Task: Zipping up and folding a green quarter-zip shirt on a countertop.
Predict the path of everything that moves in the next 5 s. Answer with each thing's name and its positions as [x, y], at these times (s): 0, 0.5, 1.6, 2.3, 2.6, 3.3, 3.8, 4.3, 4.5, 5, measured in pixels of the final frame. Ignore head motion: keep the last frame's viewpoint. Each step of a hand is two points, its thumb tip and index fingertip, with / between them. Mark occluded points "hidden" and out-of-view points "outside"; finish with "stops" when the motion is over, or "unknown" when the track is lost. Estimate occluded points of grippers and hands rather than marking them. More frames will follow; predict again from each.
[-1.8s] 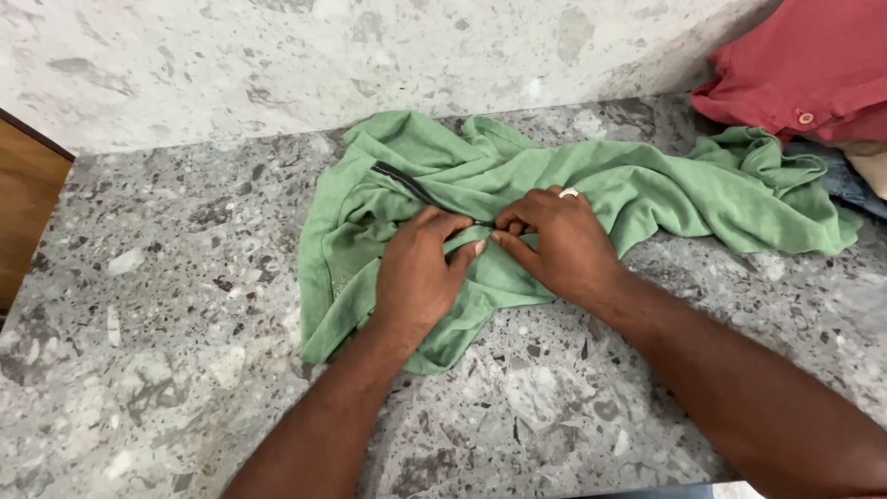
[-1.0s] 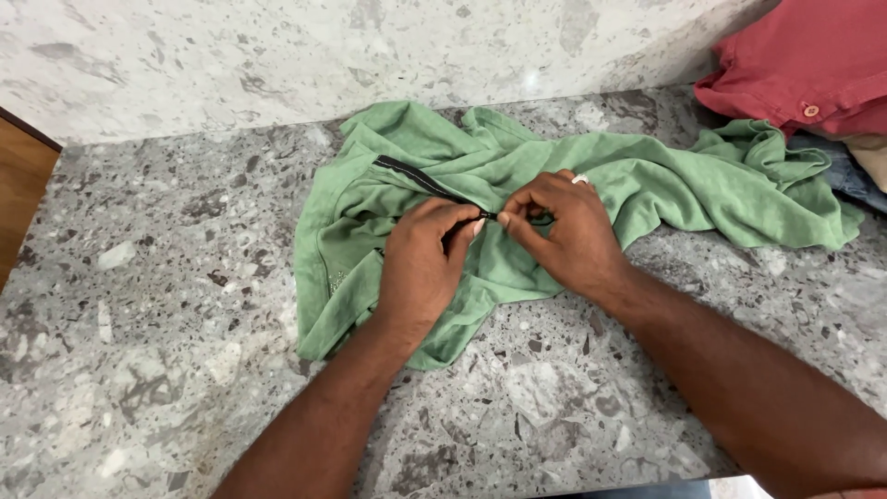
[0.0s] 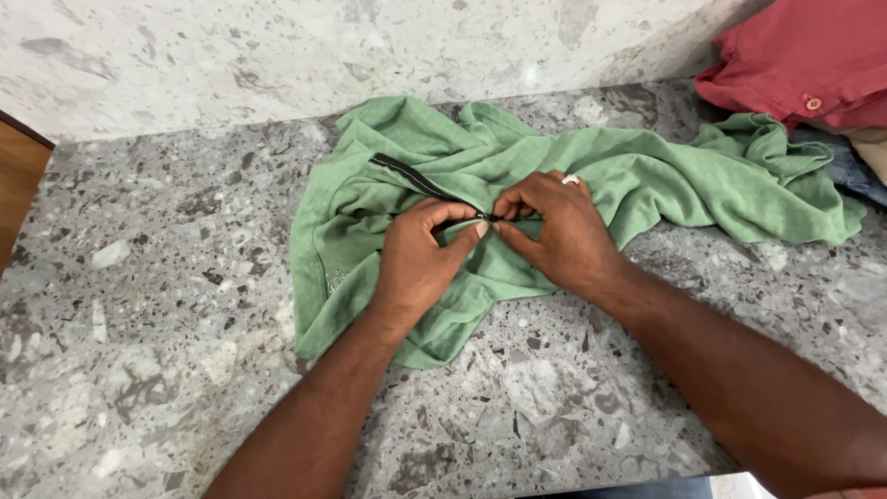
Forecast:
green quarter-zip shirt: [534, 172] [532, 171] [537, 170] [535, 171] [535, 171] [523, 175] [512, 177] [508, 180] [507, 184] [514, 169]
left hand: [481, 229]/[473, 216] [478, 228]/[472, 218] [499, 226]/[476, 219] [479, 214]/[474, 217] [476, 211]/[468, 213] [452, 199]/[446, 199] [469, 207]/[464, 215] [466, 207]/[462, 218] [455, 201]/[449, 213] [473, 207]/[466, 220]
right hand: [499, 234]/[504, 215] [497, 231]/[501, 217] [503, 233]/[487, 210] [494, 237]/[493, 199] [497, 236]/[501, 205] [528, 207]/[530, 194] [517, 216]/[518, 202] [506, 216]/[507, 201] [516, 207]/[518, 194] [495, 225]/[498, 202]

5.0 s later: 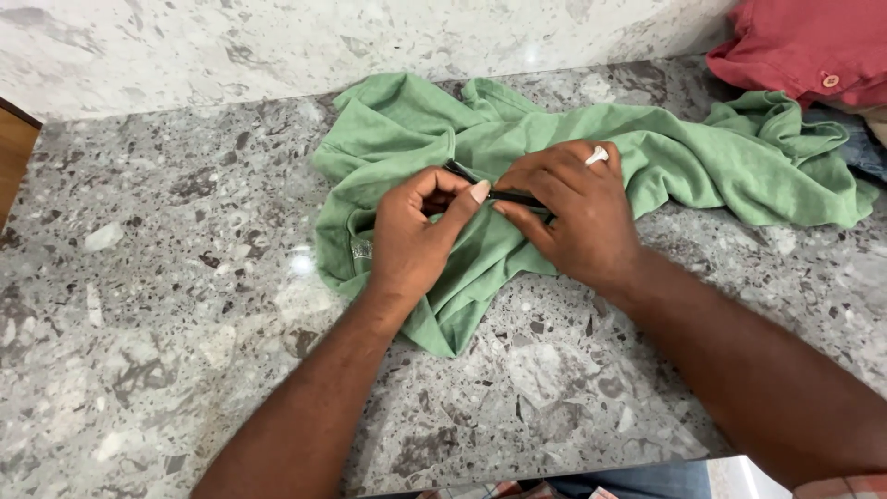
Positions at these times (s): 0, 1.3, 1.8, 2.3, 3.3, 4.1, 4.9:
green quarter-zip shirt: [524, 150] [533, 146] [532, 145] [533, 144] [539, 144] stops
left hand: [481, 190]/[472, 203] [479, 191]/[471, 202] [421, 158]/[459, 193] [470, 225]/[467, 189] [505, 250]/[503, 164] [434, 192]/[435, 171] [491, 194]/[471, 210]
right hand: [502, 209]/[506, 184] [502, 211]/[512, 191] [507, 206]/[517, 187] [517, 192]/[517, 171] [515, 200]/[520, 181] [523, 214]/[505, 186] [507, 211]/[494, 179]

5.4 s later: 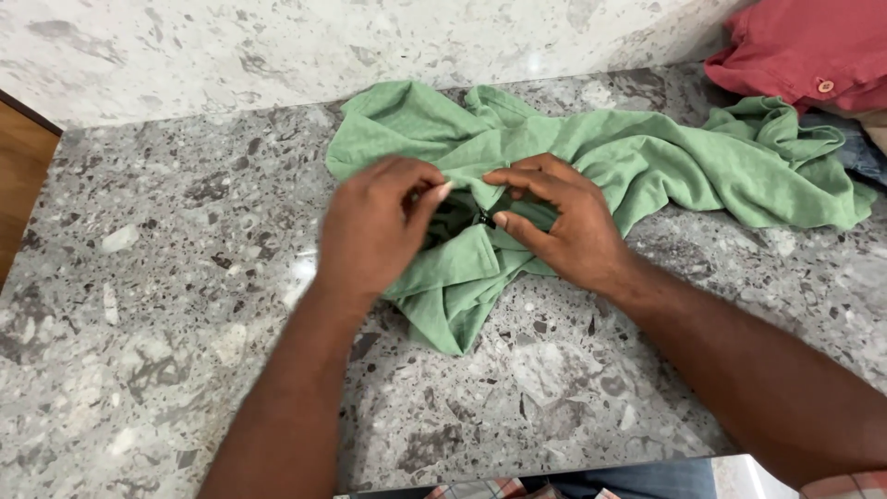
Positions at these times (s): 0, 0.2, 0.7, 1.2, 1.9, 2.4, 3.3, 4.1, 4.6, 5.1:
green quarter-zip shirt: [541, 147] [537, 146] [523, 188] [524, 177] [509, 157] [502, 139] [508, 142] [470, 170] [472, 156] [469, 154]
left hand: [445, 190]/[436, 180] [444, 219]/[436, 164] [284, 145]/[290, 126] [461, 267]/[462, 226] [471, 254]/[478, 212] [454, 195]/[454, 185] [458, 227]/[462, 201] [350, 194]/[354, 173] [459, 235]/[445, 199] [413, 153]/[404, 149]
right hand: [500, 223]/[491, 178] [499, 224]/[484, 176] [557, 181]/[564, 152] [621, 178]/[616, 157] [593, 162]/[589, 133] [537, 196]/[535, 177] [537, 227]/[524, 177] [694, 111]/[685, 64] [570, 174]/[594, 131] [700, 62]/[706, 30]

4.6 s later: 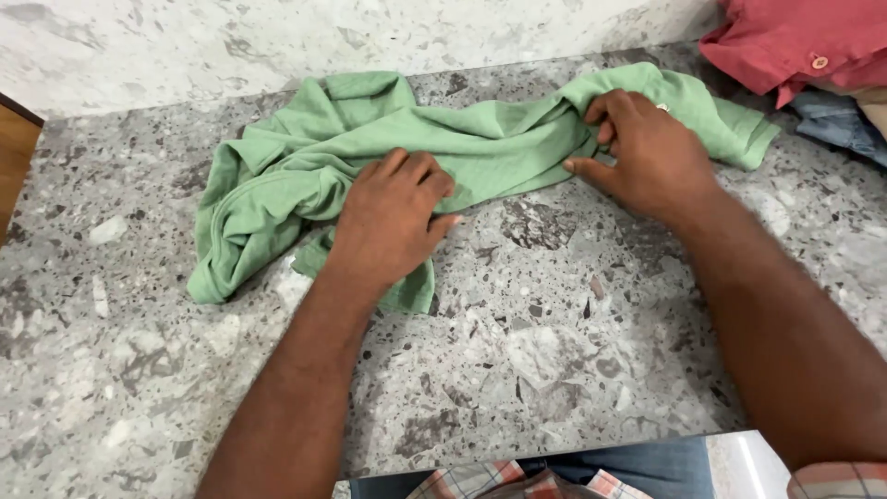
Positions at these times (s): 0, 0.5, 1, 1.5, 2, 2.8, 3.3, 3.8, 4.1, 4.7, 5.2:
green quarter-zip shirt: [471, 152] [468, 150] [481, 155] [479, 157] [473, 189] [493, 336] [525, 414] [515, 376] [516, 403] [500, 364] [498, 385]
left hand: [458, 232]/[445, 195] [412, 150]/[403, 145] [473, 203]/[467, 156] [312, 174]/[320, 122] [335, 254]/[348, 218] [361, 498]/[373, 446] outside/[376, 493] [456, 468]/[417, 377] [431, 486]/[390, 397] [480, 439]/[424, 361] [236, 455]/[173, 457]
right hand: [569, 171]/[593, 128] [697, 59]/[703, 27] [575, 151]/[570, 116] [699, 83]/[715, 76] [731, 161]/[730, 142] [747, 387]/[734, 373] [777, 444]/[775, 427] [633, 417]/[648, 331] [689, 394]/[711, 312] [699, 346]/[724, 275] [400, 457]/[361, 400]

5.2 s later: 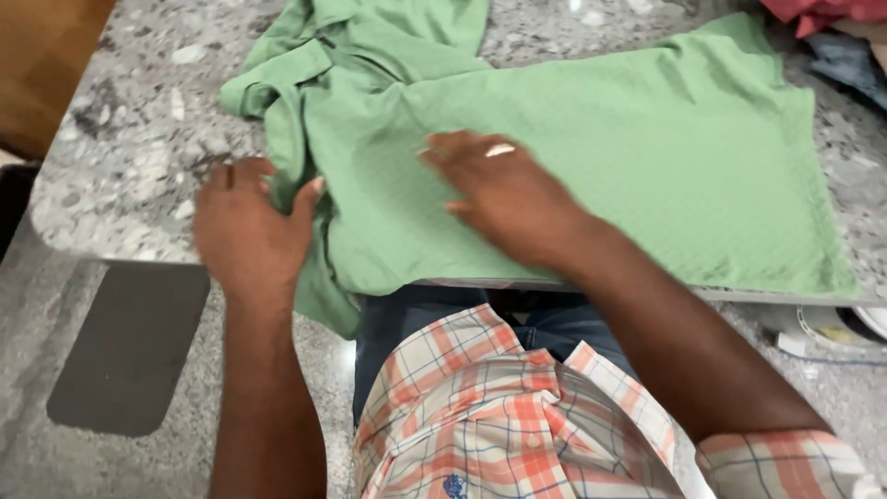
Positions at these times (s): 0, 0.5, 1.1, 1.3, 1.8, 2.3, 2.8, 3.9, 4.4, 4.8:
green quarter-zip shirt: [547, 159] [504, 163] [525, 166] [496, 175] [544, 184] [552, 163] [549, 179] [517, 168] [528, 114] [539, 133]
left hand: [319, 187]/[272, 172] [189, 201]/[173, 206] [386, 214]/[373, 159] [388, 224]/[371, 161] [404, 229]/[384, 162] [492, 224]/[504, 164] [444, 221]/[435, 150] [469, 34]/outside outside [502, 45]/outside
right hand: [453, 212]/[430, 152] [364, 231]/[351, 156] [420, 227]/[423, 154] [479, 234]/[498, 153] [657, 225]/[694, 159] [649, 186]/[692, 128] [694, 206]/[748, 151] [758, 31]/[751, 5] [767, 7]/outside [689, 30]/outside

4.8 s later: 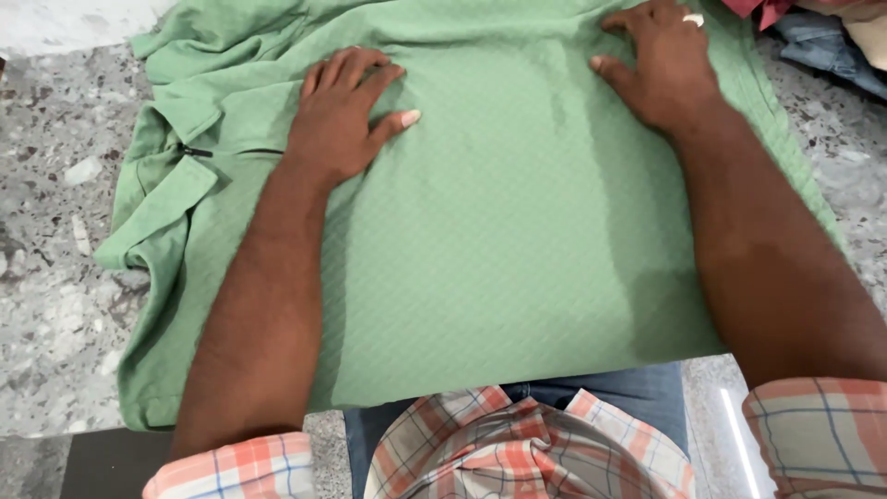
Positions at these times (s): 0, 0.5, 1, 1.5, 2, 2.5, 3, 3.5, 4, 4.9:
green quarter-zip shirt: [471, 194] [469, 220] [462, 219] [453, 221] [449, 222] [452, 221] [454, 226] [457, 207] [449, 208] [450, 198]
left hand: [410, 121]/[398, 75] [405, 188]/[389, 128] [405, 73]/[391, 29] [413, 95]/[422, 83] [414, 94]/[424, 69] [413, 64]/[424, 47] [421, 77]/[417, 63] [401, 22]/[396, 12] [561, 99]/[545, 34] [543, 83]/[502, 13]
right hand: [597, 68]/[612, 29] [578, 141]/[607, 72] [632, 79]/[630, 43] [634, 80]/[623, 59] [616, 79]/[622, 66] [661, 78]/[673, 41] [696, 90]/[728, 83] [758, 28]/[764, 11] [673, 47]/[715, 1] [612, 50]/outside

